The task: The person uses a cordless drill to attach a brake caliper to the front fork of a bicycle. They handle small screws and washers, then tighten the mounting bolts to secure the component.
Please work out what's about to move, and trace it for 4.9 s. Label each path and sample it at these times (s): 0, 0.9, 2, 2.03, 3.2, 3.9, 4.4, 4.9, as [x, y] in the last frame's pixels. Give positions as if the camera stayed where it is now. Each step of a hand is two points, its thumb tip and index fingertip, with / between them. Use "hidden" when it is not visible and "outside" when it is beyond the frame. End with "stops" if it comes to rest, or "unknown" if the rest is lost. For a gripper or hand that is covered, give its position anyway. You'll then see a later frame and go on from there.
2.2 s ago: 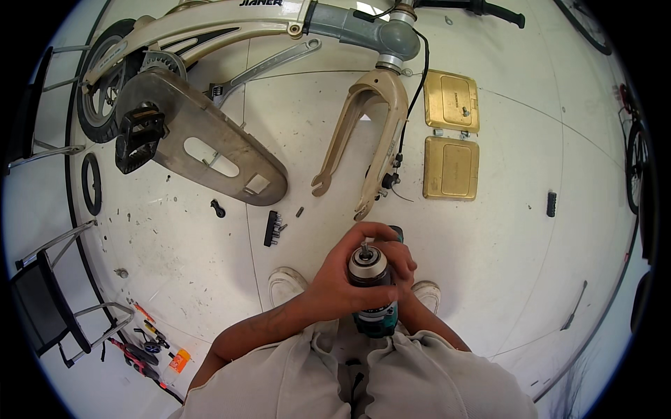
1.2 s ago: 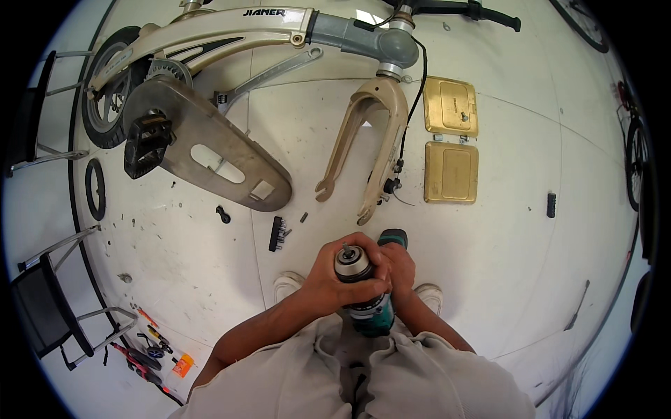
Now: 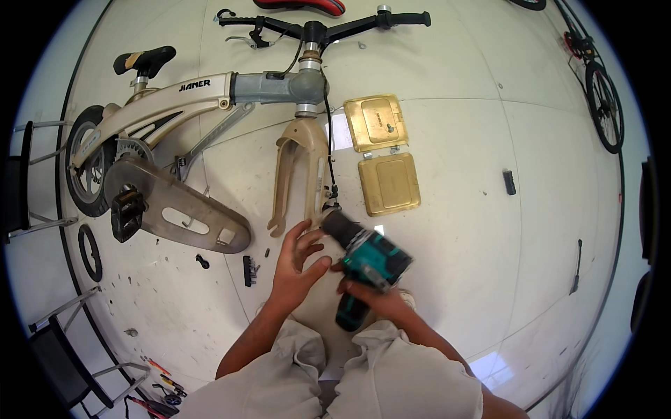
teal and black cordless drill: [369, 262] [395, 227] [399, 216] stops
left hand: [330, 261]/[309, 228] [325, 221]/[322, 201] [329, 219]/[316, 202] [329, 219]/[316, 202] [325, 217]/[312, 202] [326, 213]/[312, 197] [332, 200]/[318, 199] [325, 215]/[316, 213]
right hand: [346, 286]/[342, 269] [377, 251]/[368, 240] [383, 243]/[377, 236] [382, 243]/[377, 236] [375, 248]/[369, 238] stops

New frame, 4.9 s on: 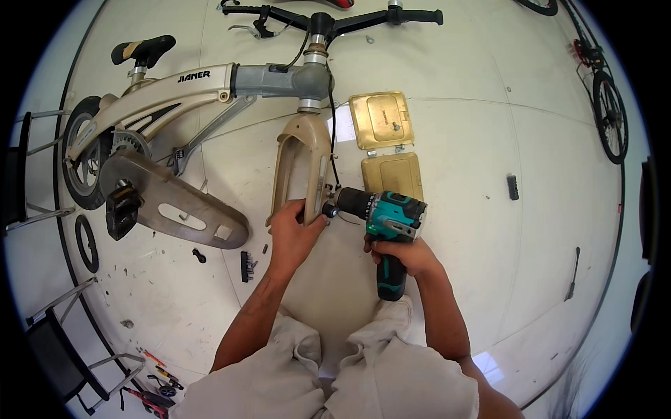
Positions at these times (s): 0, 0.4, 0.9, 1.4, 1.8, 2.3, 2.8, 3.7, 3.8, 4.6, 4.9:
teal and black cordless drill: [393, 220] [391, 220] [419, 220] [389, 260] [386, 258] [387, 255] [389, 250] [377, 244] stops
left hand: [322, 215]/[313, 212] [319, 212]/[316, 217] [320, 206]/[317, 209] [317, 232]/[315, 224] [316, 232]/[315, 224] [315, 233]/[314, 226] [311, 239]/[306, 237] [307, 232]/[305, 230] [306, 235]/[303, 232] stops
right hand: [374, 247]/[370, 238] [373, 249]/[371, 239] [408, 249]/[399, 240] [370, 284]/[365, 273] [367, 283]/[361, 271] [369, 280]/[363, 268] [373, 276]/[369, 266] [366, 270]/[360, 254] [367, 270]/[360, 252] [363, 274]/[363, 263] [374, 274]/[372, 250]

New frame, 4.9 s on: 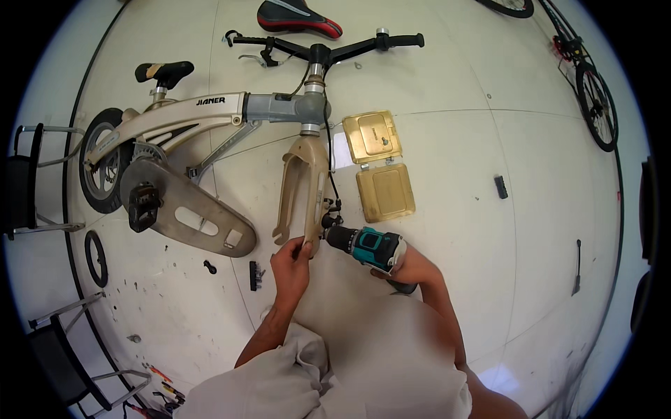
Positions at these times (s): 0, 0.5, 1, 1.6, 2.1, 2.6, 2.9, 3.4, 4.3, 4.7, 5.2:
teal and black cordless drill: [373, 249] [422, 246] [389, 247] [387, 248] [386, 253] [398, 254] [394, 275] [368, 274] stops
beige child's bicycle without front wheel: [237, 116] [237, 116] [237, 116] [237, 116] [240, 115] [238, 115] [229, 105] [231, 101] [233, 104] [233, 106] [235, 109]
left hand: [309, 247]/[308, 243] [314, 238]/[310, 225] [315, 242]/[310, 238] [315, 244]/[310, 240] [315, 244]/[311, 240] [292, 240]/[299, 241] [250, 236]/[262, 236] [247, 230]/[258, 230] [252, 232]/[265, 233] [259, 230]/[270, 241] [266, 232]/[277, 241]
right hand: [375, 275]/[371, 253] [414, 269]/[416, 252] [375, 273]/[373, 258] [373, 274]/[368, 259] [371, 275]/[367, 261] [382, 276]/[376, 264] [374, 303]/[367, 282] [347, 299]/[337, 283] [347, 304]/[340, 289] [361, 304]/[354, 289] [354, 306]/[351, 288]

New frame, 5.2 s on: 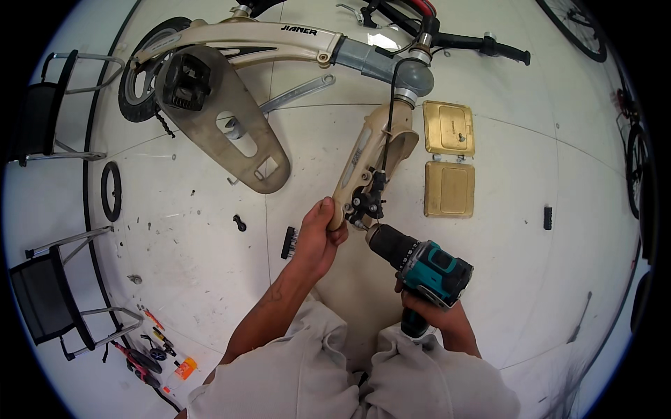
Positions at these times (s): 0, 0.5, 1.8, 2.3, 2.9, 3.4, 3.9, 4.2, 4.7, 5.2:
teal and black cordless drill: [428, 271] [424, 273] [427, 269] [428, 273] [439, 276] [449, 249] [442, 253] [447, 248] stops
left hand: [327, 197]/[337, 210] [329, 198]/[338, 210] [337, 203]/[348, 214] [335, 202]/[346, 214] [335, 201]/[345, 215] [322, 205]/[332, 219] [322, 205]/[332, 219] [321, 207]/[328, 222] stops
right hand: [405, 298]/[405, 279] [400, 294]/[402, 275] [403, 291]/[400, 266] [403, 293]/[403, 277] [414, 298]/[413, 280] [419, 274]/[418, 251] [413, 276]/[412, 248] [419, 271]/[418, 256] [420, 268]/[417, 254] [422, 264]/[415, 251]

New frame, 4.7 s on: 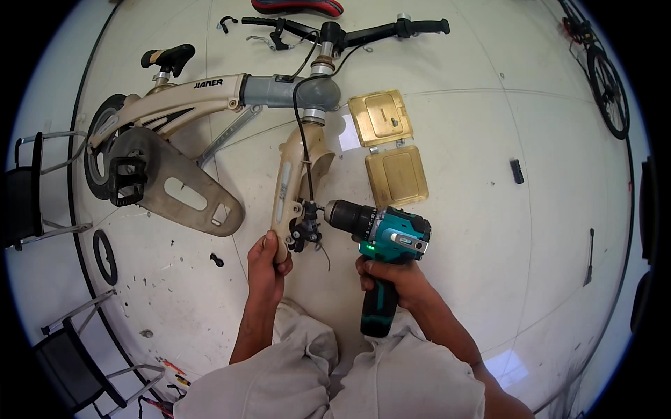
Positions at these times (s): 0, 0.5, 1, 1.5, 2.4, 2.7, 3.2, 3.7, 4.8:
teal and black cordless drill: [391, 238] [390, 238] [390, 239] [391, 237] [384, 242] [383, 244] [383, 242] [380, 249] [386, 250]
right hand: [367, 267]/[364, 254] [369, 263]/[362, 251] [368, 264]/[361, 247] [366, 265]/[366, 256] [362, 268]/[365, 250] [362, 273]/[364, 252] [363, 273]/[364, 252] [363, 274]/[359, 233] [368, 272]/[370, 223]

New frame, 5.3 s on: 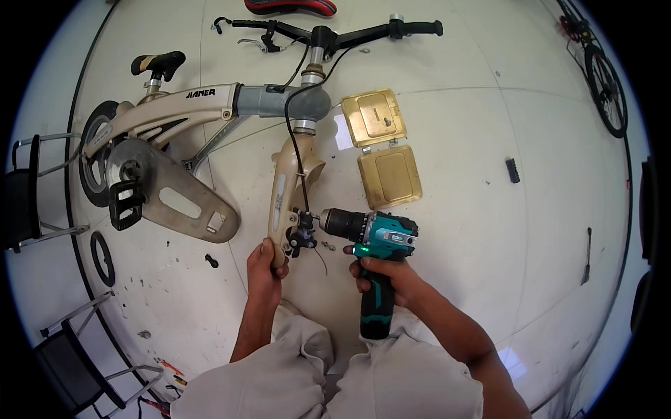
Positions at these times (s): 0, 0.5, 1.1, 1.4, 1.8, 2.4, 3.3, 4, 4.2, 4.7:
teal and black cordless drill: [382, 240] [376, 242] [392, 250] [388, 252] [375, 251] [380, 246] [372, 239] [395, 251] [405, 247] [458, 236]
left hand: [265, 236]/[279, 247] [257, 237]/[273, 245] [251, 237]/[266, 245] [247, 237]/[261, 245] [252, 238]/[265, 247] [270, 234]/[282, 243] [265, 230]/[279, 243] [264, 231]/[279, 241] [266, 231]/[279, 241] [239, 257]/[240, 255]
right hand: [364, 262]/[351, 251] [364, 265]/[362, 250] [370, 275]/[365, 261] [369, 282]/[356, 258] [355, 277]/[340, 259] [360, 265]/[347, 255] [366, 262]/[360, 235] [396, 265]/[383, 224] [403, 263]/[398, 224] [466, 244]/[474, 218]

